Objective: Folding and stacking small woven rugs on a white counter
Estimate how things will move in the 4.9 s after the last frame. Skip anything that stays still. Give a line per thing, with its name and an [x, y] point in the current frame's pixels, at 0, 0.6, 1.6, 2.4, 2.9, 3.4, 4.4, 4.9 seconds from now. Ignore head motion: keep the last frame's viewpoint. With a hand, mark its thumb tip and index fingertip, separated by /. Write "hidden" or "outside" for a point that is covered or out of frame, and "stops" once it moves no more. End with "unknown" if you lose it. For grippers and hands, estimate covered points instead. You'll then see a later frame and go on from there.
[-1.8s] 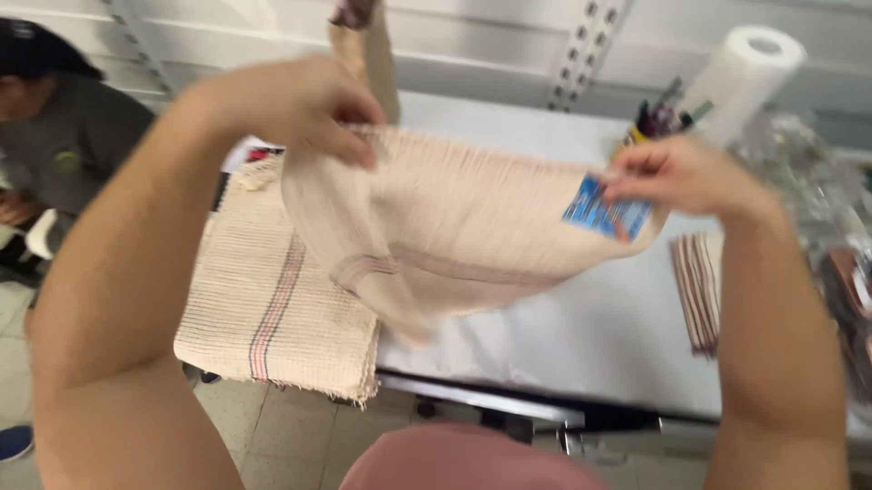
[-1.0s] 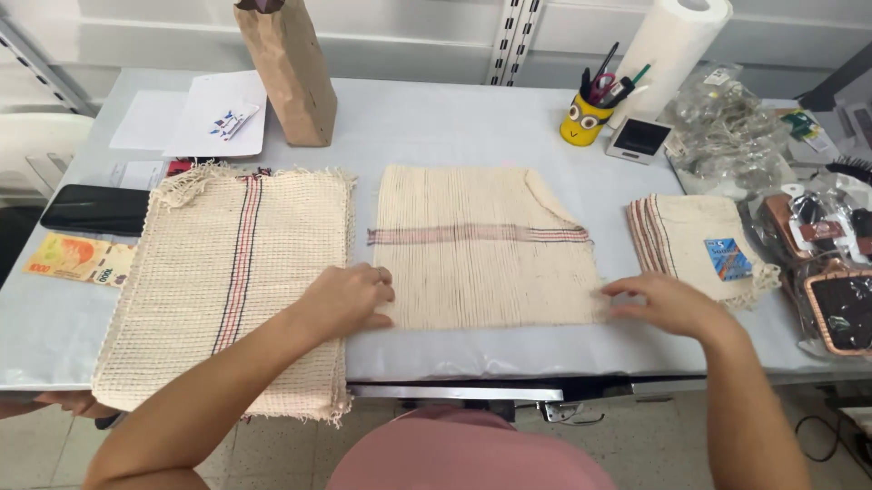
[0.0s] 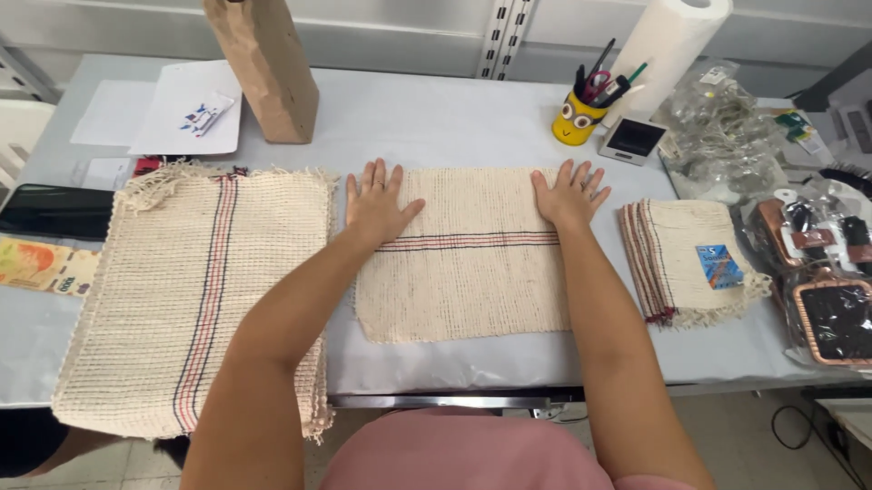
small cream woven rug with red stripe and blue label: [470, 250] [470, 250] [464, 253] [474, 267] [475, 264] [483, 258] [498, 261] [500, 264]
left hand: [424, 200]/[398, 171] [438, 199]/[420, 168] [373, 156]/[372, 151] [502, 193]/[512, 200] [522, 210]/[519, 207] [537, 197]/[536, 188] [534, 190]/[535, 185] [544, 192]/[531, 184]
right hand: [537, 168]/[571, 163] [474, 194]/[488, 165] [354, 327]/[335, 322] [505, 318]/[495, 308] [496, 327]/[482, 318] [504, 321]/[491, 315] [543, 332]/[537, 325] [549, 341]/[543, 338]

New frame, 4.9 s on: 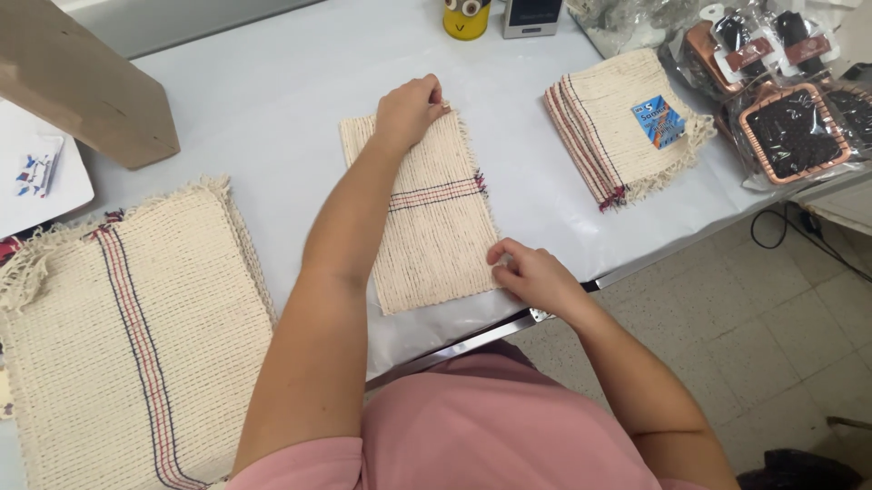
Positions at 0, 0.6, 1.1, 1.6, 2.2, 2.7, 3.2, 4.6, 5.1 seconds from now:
small cream woven rug with red stripe and blue label: [428, 208] [422, 206] [422, 206] [422, 206] [422, 206] [414, 211] [399, 251] [398, 212] [397, 207]
left hand: [449, 108]/[433, 105] [452, 139]/[451, 110] [443, 142]/[438, 129] [403, 205]/[404, 160] [381, 300]/[410, 276] [397, 286]/[399, 278] [349, 270]/[368, 268] [330, 205]/[323, 208] [325, 188]/[318, 192]
right hand: [499, 272]/[493, 270] [424, 308]/[405, 275] [388, 302]/[367, 272] [396, 349]/[363, 294] [483, 299]/[469, 262] [473, 321]/[460, 268] [448, 273]/[434, 256] [425, 170]/[420, 153] [425, 152]/[427, 143]

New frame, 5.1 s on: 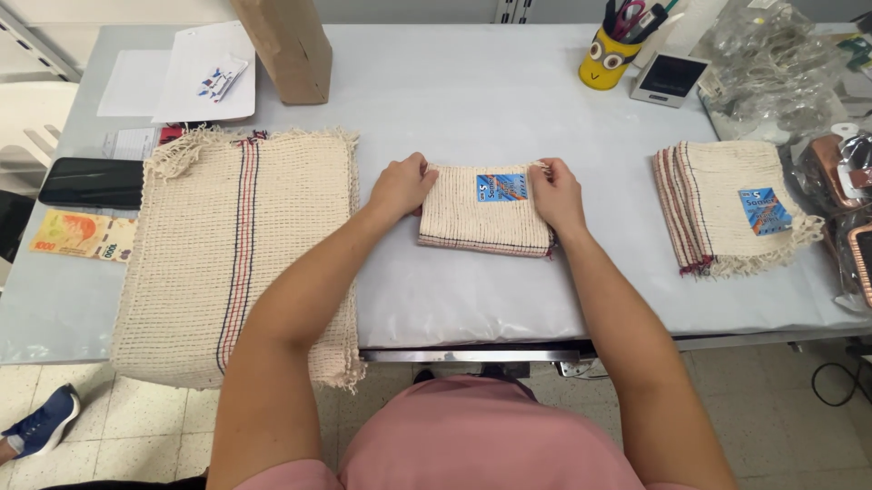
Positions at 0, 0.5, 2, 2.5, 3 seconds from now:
left hand: [432, 170]/[423, 173] [439, 177]/[431, 164] [490, 231]/[473, 180] [452, 250]/[436, 194] [440, 181]/[430, 191]
right hand: [531, 168]/[533, 162] [533, 167]/[535, 154] [476, 216]/[501, 175] [510, 219]/[542, 184] [581, 174]/[564, 190]

